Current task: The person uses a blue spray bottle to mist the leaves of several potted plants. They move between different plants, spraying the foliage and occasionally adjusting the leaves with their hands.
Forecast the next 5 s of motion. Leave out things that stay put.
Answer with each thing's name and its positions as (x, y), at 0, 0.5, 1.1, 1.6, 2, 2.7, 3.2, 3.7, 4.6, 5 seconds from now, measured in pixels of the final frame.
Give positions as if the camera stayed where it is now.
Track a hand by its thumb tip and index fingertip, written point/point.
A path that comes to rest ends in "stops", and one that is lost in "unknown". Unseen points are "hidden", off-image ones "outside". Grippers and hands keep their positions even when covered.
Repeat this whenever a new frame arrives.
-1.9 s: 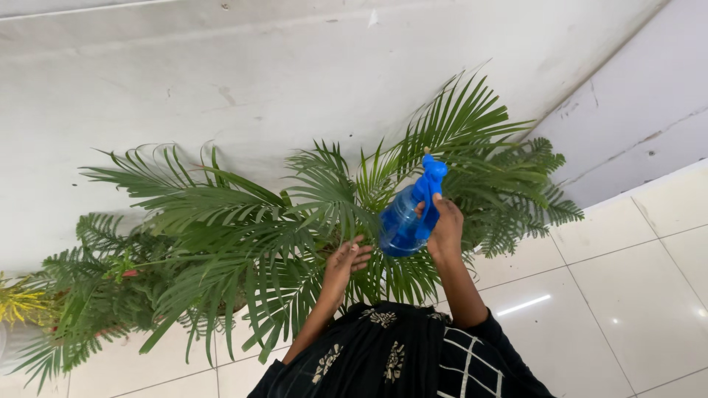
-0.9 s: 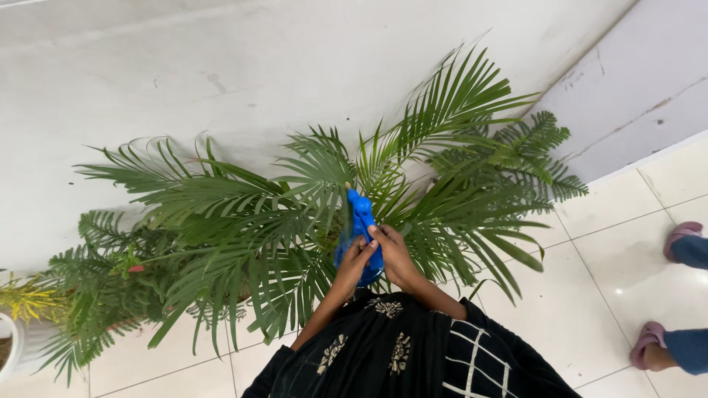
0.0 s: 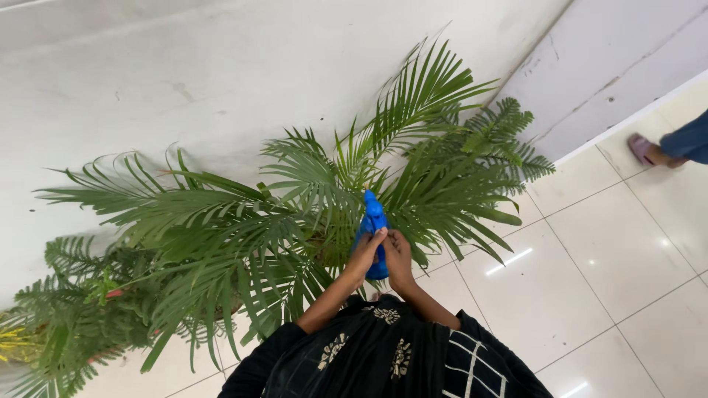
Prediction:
blue spray bottle: (373, 237) (372, 244) (345, 266) (326, 285) (325, 295) (341, 293) (363, 268) (385, 254) (411, 251) (412, 250)
left hand: (381, 232)/(384, 237) (381, 241)/(380, 245) (351, 259)/(353, 263) (333, 283)/(335, 284) (331, 290)/(336, 290) (345, 283)/(351, 286) (371, 273)/(372, 269) (396, 251)/(384, 256) (428, 238)/(415, 208) (419, 263)/(402, 245)
right hand: (384, 234)/(379, 235) (379, 238)/(376, 237) (349, 257)/(347, 259) (329, 282)/(329, 282) (329, 287)/(328, 290) (344, 280)/(343, 283) (372, 267)/(370, 264) (395, 258)/(390, 252) (415, 248)/(408, 249) (419, 251)/(414, 252)

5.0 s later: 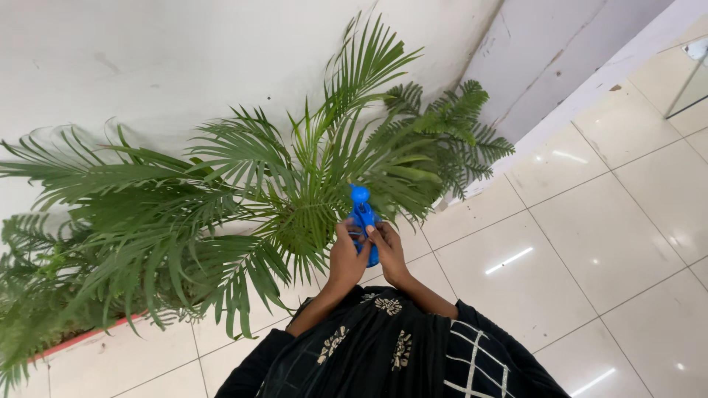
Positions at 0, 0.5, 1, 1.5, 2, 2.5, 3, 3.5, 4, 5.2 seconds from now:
blue spray bottle: (363, 227) (358, 228) (339, 235) (334, 234) (342, 242) (347, 242) (332, 251) (300, 272) (287, 293) (280, 315)
left hand: (369, 239)/(352, 222) (361, 223)/(367, 232) (346, 231)/(353, 235) (341, 234)/(348, 238) (349, 236)/(353, 246) (355, 240)/(359, 248) (334, 248)/(342, 255) (304, 267)/(313, 274) (290, 288)/(300, 294) (286, 314)/(296, 318)
right hand: (371, 227)/(367, 230) (365, 227)/(363, 228) (348, 233)/(344, 236) (342, 235)/(338, 236) (350, 239)/(348, 239) (361, 243)/(356, 245) (339, 250)/(336, 250) (308, 270)/(307, 268) (295, 290)/(294, 289) (289, 317)/(287, 314)

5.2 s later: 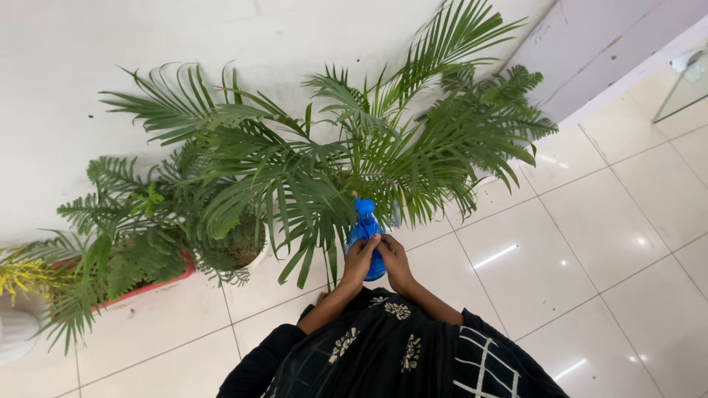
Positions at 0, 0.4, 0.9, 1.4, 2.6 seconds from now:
blue spray bottle: (366, 240) (375, 248) (356, 271) (319, 284) (306, 288)
left hand: (374, 237)/(377, 246) (388, 250)/(385, 262) (362, 276)/(369, 280) (326, 294)/(332, 298) (364, 387)/(333, 366)
right hand: (376, 241)/(371, 240) (387, 253)/(383, 251) (368, 279)/(362, 276) (333, 296)/(328, 288) (310, 299)/(308, 292)

